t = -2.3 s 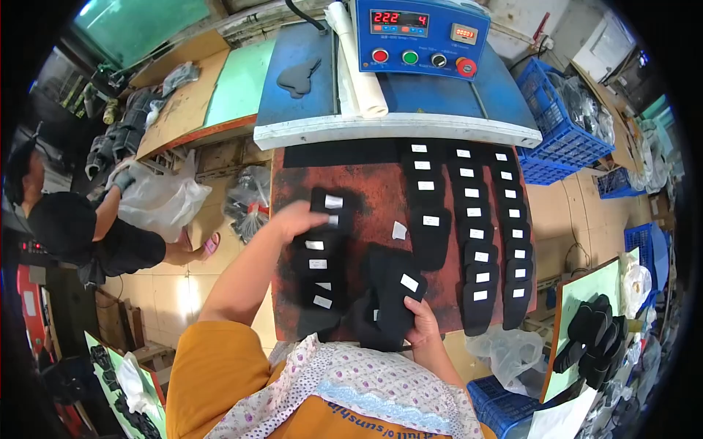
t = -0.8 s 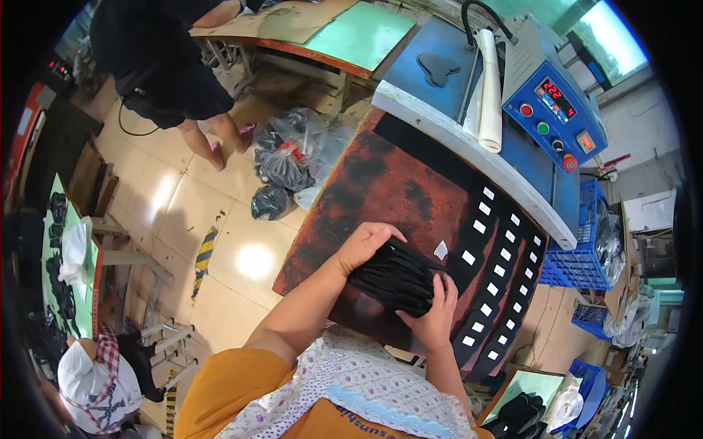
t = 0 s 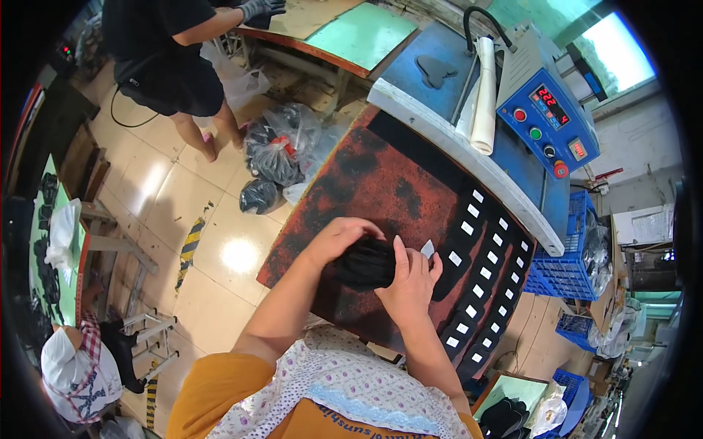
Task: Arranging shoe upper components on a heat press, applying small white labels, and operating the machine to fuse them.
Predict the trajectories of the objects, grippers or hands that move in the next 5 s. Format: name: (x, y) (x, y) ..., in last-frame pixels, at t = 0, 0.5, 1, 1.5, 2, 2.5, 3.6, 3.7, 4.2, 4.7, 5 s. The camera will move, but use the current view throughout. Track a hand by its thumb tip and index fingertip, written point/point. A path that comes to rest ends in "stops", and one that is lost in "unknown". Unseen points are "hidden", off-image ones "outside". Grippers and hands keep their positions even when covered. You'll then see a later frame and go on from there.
stack of black shoe pieces: (366, 263) (383, 263) (396, 267) (421, 257) (437, 248) (414, 258) (412, 279) (440, 307) outside outside outside
left hand: (362, 231)/(376, 239) (373, 276)/(379, 221) (381, 270)/(394, 226) (356, 219)/(381, 206) (390, 290)/(389, 276) (396, 248)/(398, 236) (396, 303)/(420, 244) (421, 319)/(444, 256) outside/(464, 435) outside outside
right hand: (378, 289)/(394, 240) (375, 290)/(407, 241) (386, 294)/(423, 253) (418, 273)/(429, 247) (450, 276)/(437, 248) (398, 278)/(392, 267) (388, 294)/(437, 280) (419, 321)/(456, 307) outside outside outside

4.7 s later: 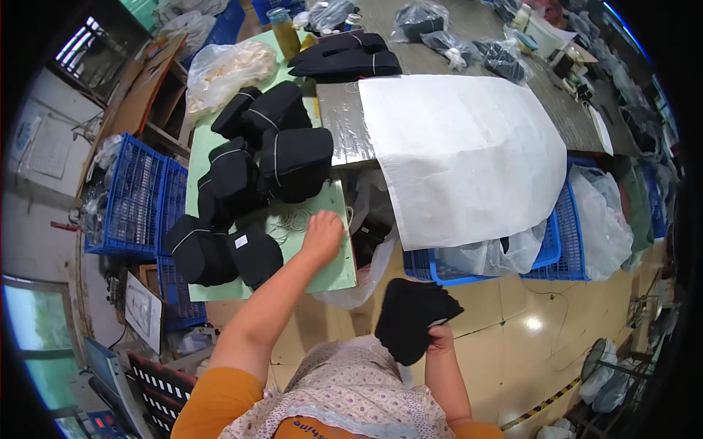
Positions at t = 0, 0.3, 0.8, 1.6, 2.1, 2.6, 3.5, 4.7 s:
stack of black shoe pieces: (412, 318) (384, 317) (400, 324) hidden hidden hidden hidden hidden
stack of black shoe pieces: (175, 430) (175, 430) (175, 430) (175, 430) (175, 430) (186, 421) outside outside
rubber band: hidden (351, 290) (406, 340) hidden hidden hidden hidden hidden
left hand: (340, 232)/(338, 230) (370, 291)/(370, 289) (374, 375)/(401, 367) (305, 333)/(305, 328) (189, 376)/(188, 374) (170, 418)/(175, 425) outside/(172, 438) outside
right hand: (430, 331)/(417, 289) (393, 333)/(381, 295) (398, 330)/(399, 303) (379, 262)/(392, 252) (258, 347)/(253, 342) outside/(209, 438) outside/(194, 429) (212, 434)/(207, 428)

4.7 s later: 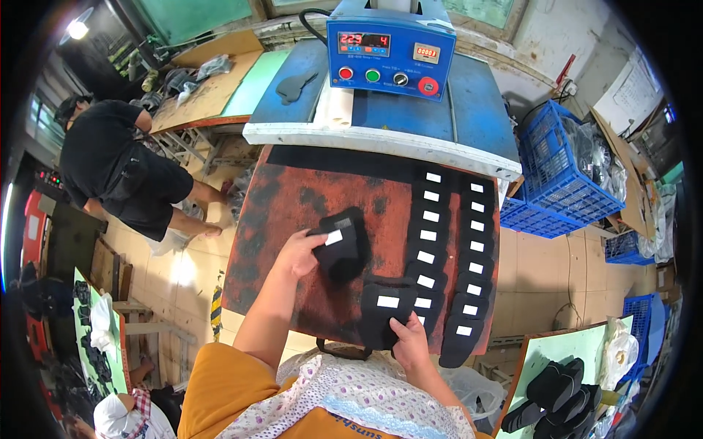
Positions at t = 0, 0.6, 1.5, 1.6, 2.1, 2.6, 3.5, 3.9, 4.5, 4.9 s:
stack of black shoe pieces: (387, 315) (387, 294) (397, 289) (397, 287) (380, 303) (372, 312) (413, 345) (418, 317) (426, 291) (435, 284)
row of labelled black shoe pieces: (426, 250) (426, 250) (426, 250) (426, 250) (426, 250) (426, 250) (426, 250) (426, 250) (428, 228) (432, 254)
left hand: (326, 239)/(329, 234) (312, 157)/(336, 142) (341, 200)/(357, 187) (342, 207)/(359, 194) (332, 228)/(320, 207) (331, 241)/(317, 227) (403, 285)/(407, 265) (415, 205)/(397, 178) (415, 202)/(409, 186) (397, 263)/(410, 256)
right hand: (390, 321)/(392, 305) (393, 316)/(398, 299) (404, 305)/(408, 288) (405, 303)/(407, 285) (385, 313)/(400, 292) (365, 331)/(375, 323) (392, 362)/(403, 353) (397, 334)/(413, 321) (403, 304)/(420, 294) (408, 301)/(422, 294)

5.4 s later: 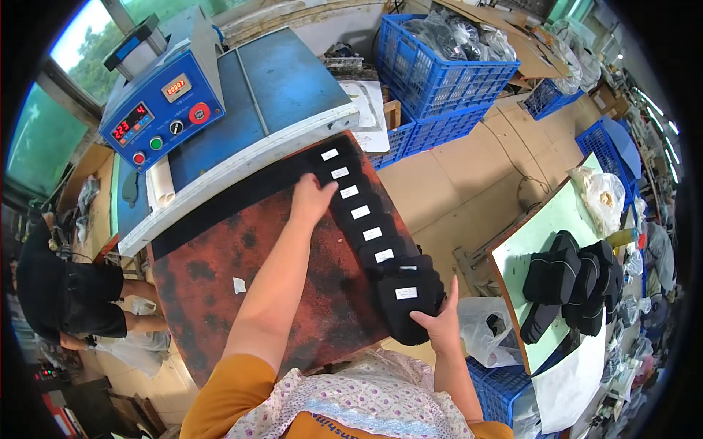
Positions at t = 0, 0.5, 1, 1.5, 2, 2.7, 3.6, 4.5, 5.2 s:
stack of black shoe pieces: (410, 304) (397, 301) (324, 295) (354, 301) (346, 298) (344, 268) (349, 307) (357, 297) (494, 357)
row of labelled black shoe pieces: (361, 214) (391, 239) hidden hidden hidden hidden hidden hidden hidden
left hand: (332, 186)/(319, 182) (382, 245)/(391, 237) (282, 263)/(294, 234) (304, 276)/(325, 269) (292, 279)/(320, 271) (340, 279)/(300, 241) (337, 330)/(326, 280) (356, 311)/(347, 266) (487, 355)/(498, 325)
right hand: (411, 312)/(435, 284) (401, 305)/(408, 276) (349, 317)/(324, 283) (396, 322)/(397, 285) (375, 315)/(382, 274) (421, 251)/(421, 244) (371, 319)/(359, 270) (368, 312)/(359, 266) (495, 369)/(504, 346)

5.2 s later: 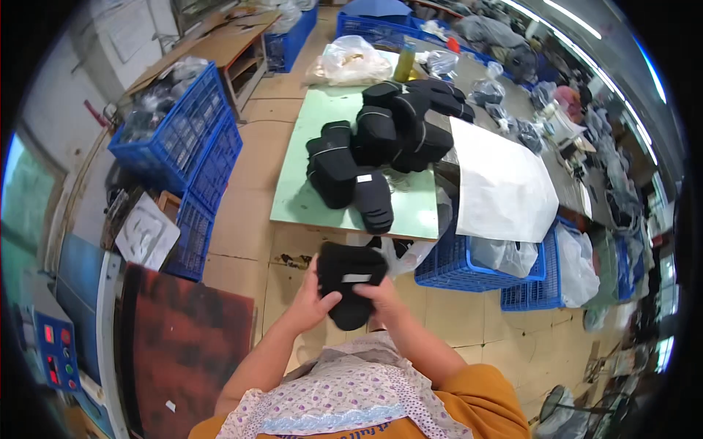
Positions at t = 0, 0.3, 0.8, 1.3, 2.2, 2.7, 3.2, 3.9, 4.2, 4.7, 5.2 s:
stack of black shoe pieces: (350, 283) (455, 275) (461, 255) (463, 252) (457, 274) (426, 259) hidden hidden hidden hidden hidden
stack of black shoe pieces: (373, 200) (373, 200) (373, 200) (373, 200) (373, 200) (373, 200) (376, 205) (376, 223) (238, 277) (180, 303) (176, 300)
black shoe piece with white label: hidden hidden hidden hidden hidden hidden hidden hidden hidden (141, 288) (126, 286)
rubber band: hidden hidden (393, 174) (429, 241) (441, 282) (426, 255) hidden hidden hidden hidden hidden
left hand: (339, 290)/(324, 259) (401, 203)/(397, 200) (388, 179)/(386, 179) (422, 229)/(427, 231) (426, 299)/(427, 293) (414, 276)/(411, 272) (346, 221)/(338, 225) (366, 245)/(348, 238) (224, 287)/(221, 292) (151, 293)/(152, 296) (160, 300)/(163, 304)
right hand: (357, 292)/(351, 266) (464, 279)/(453, 266) (472, 258)/(457, 246) (464, 238)/(446, 225) (459, 276)/(450, 260) (424, 256)/(425, 259) (386, 222)/(389, 223) (392, 241)/(373, 224) (278, 270)/(265, 261) (214, 292)/(209, 294) (202, 289)/(203, 289)

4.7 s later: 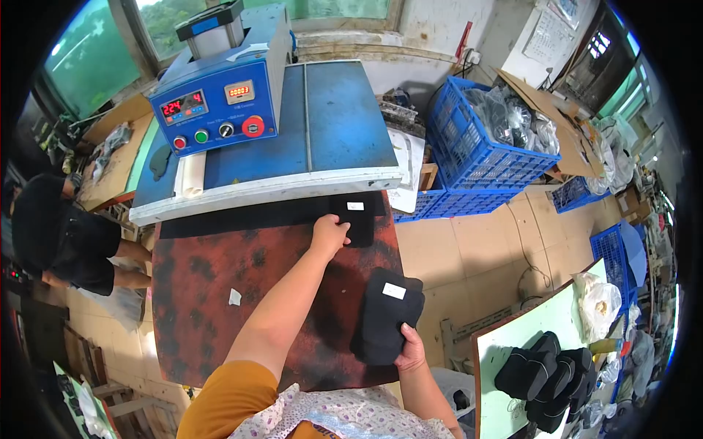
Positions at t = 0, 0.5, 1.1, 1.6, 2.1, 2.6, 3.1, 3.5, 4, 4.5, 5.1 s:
stack of black shoe pieces: (389, 315) (390, 311) (391, 312) (398, 322) (393, 330) (394, 336) (415, 339) (398, 347) (422, 358) (408, 377) (413, 385)
black shoe piece with white label: hidden (368, 265) (359, 232) stops
black shoe piece with white label: hidden hidden (383, 301) (365, 263) (366, 257) stops
black shoe piece with white label: hidden hidden hidden hidden hidden hidden hidden hidden hidden (381, 367) (369, 336)
left hand: (347, 224)/(341, 222) (352, 249)/(347, 252) (360, 273)/(357, 269) (336, 244)/(335, 241) (336, 252)/(333, 250) (338, 261)/(334, 258) (347, 288)/(344, 284) (368, 324)/(366, 316) (348, 316)/(344, 310) (365, 348)/(359, 342) (373, 368)/(370, 361)
right hand: (402, 327)/(388, 310) (399, 313)/(389, 299) (399, 310)/(387, 300) (417, 323)/(398, 311) (409, 328)/(391, 319) (407, 334)/(392, 323) (439, 335)/(416, 325) (413, 345)/(404, 332) (446, 353)/(428, 342) (419, 363)/(412, 350) (415, 372)/(411, 360)

